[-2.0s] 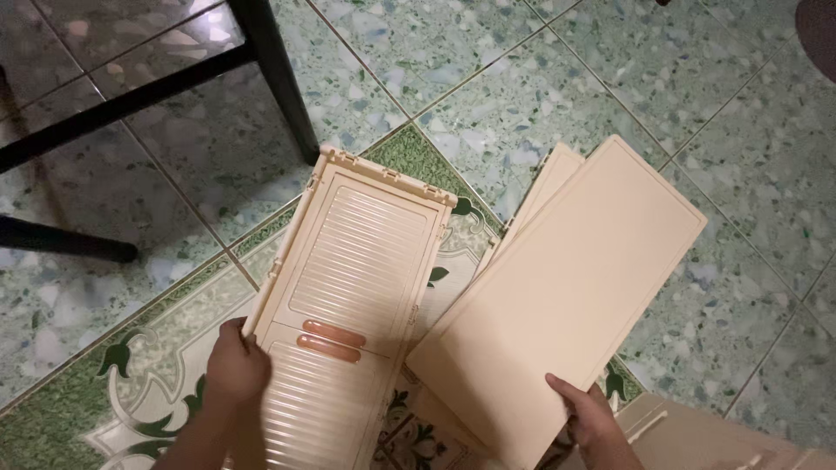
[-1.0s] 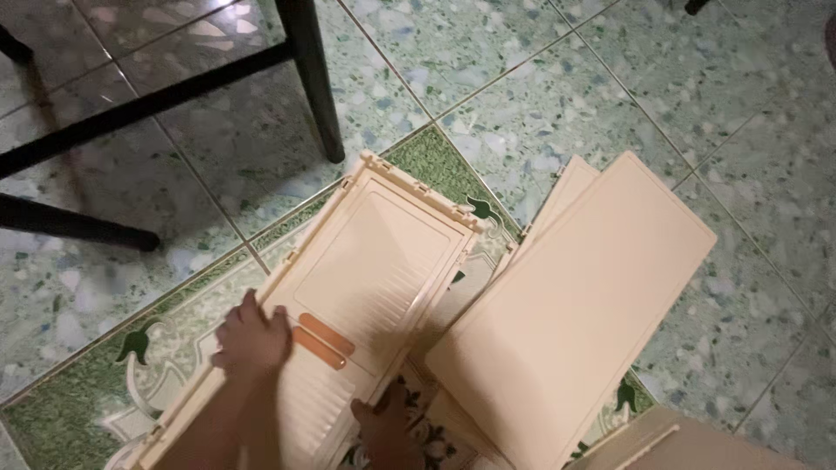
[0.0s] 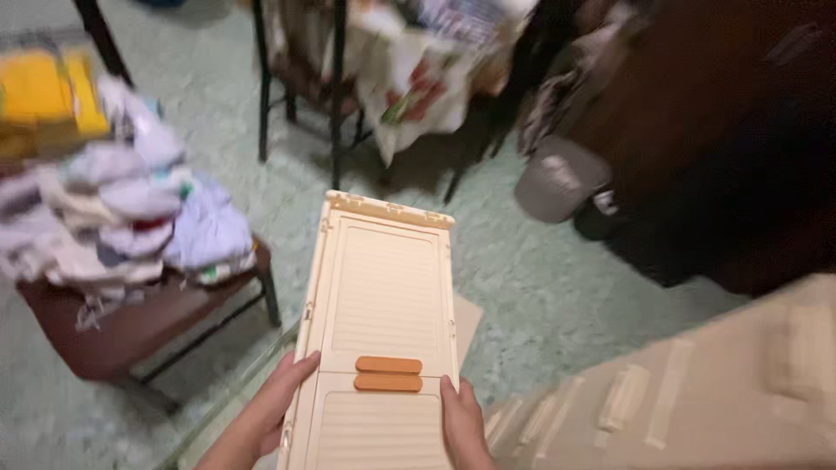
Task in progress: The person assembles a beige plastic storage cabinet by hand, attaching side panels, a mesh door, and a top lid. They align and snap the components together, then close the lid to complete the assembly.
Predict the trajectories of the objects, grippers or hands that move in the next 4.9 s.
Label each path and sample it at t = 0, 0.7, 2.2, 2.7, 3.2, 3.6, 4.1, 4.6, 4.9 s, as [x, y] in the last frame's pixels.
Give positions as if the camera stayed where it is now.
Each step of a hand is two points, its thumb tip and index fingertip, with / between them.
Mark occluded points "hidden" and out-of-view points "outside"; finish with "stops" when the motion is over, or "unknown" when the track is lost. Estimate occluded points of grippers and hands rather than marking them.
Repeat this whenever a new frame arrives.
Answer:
folded beige cabinet section with orange handles: [387, 372] [637, 432] outside outside outside outside outside outside outside
left hand: [317, 355]/[324, 355] [505, 407]/[507, 387] outside outside outside [795, 371]/[709, 328] [737, 355]/[688, 345] [713, 352]/[666, 344] [706, 354]/[663, 347]
right hand: [447, 380]/[449, 380] outside outside outside outside outside outside outside outside

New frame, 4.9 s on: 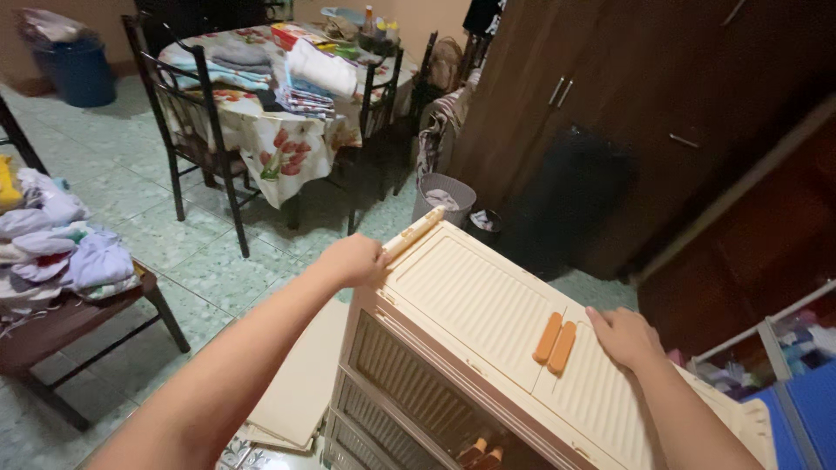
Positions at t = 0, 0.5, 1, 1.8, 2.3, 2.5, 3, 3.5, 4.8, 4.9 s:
folded beige cabinet section with orange handles: [550, 345] [537, 348] [529, 343] [537, 350] [532, 346] [530, 346] [530, 346] [530, 347] [521, 348] [523, 351]
left hand: [390, 259]/[377, 265] [381, 287]/[368, 275] [398, 252]/[383, 242] [406, 241]/[395, 234] [396, 244]/[393, 238] [398, 244]/[392, 239] [404, 242]/[394, 233] [406, 244]/[396, 236] [387, 248]/[380, 244] [390, 248]/[383, 239]
right hand: [594, 310]/[604, 324] [666, 383]/[699, 371] [715, 465]/[746, 464] outside [711, 463]/outside [706, 462]/outside outside outside outside outside

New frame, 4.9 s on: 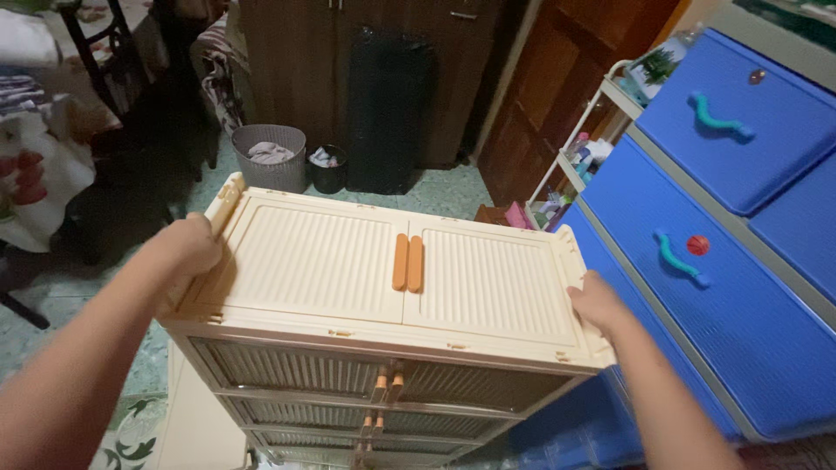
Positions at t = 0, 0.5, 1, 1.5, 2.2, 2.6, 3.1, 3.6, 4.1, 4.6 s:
left hand: [213, 241]/[200, 234] [258, 200]/[237, 161] [261, 209]/[250, 174] [268, 209]/[260, 177] [273, 209]/[265, 187] [246, 184]/[235, 180] [235, 195]/[233, 250] [246, 180]/[255, 184] [253, 173]/[244, 161] [267, 236]/[246, 190]
right hand: [568, 290]/[583, 284] [552, 262]/[578, 222] [542, 255]/[565, 225] [541, 254]/[562, 224] [540, 256]/[556, 227] [574, 240]/[575, 238] [573, 239]/[546, 253] [573, 229]/[559, 231] [562, 218]/[577, 213] [558, 284]/[588, 259]

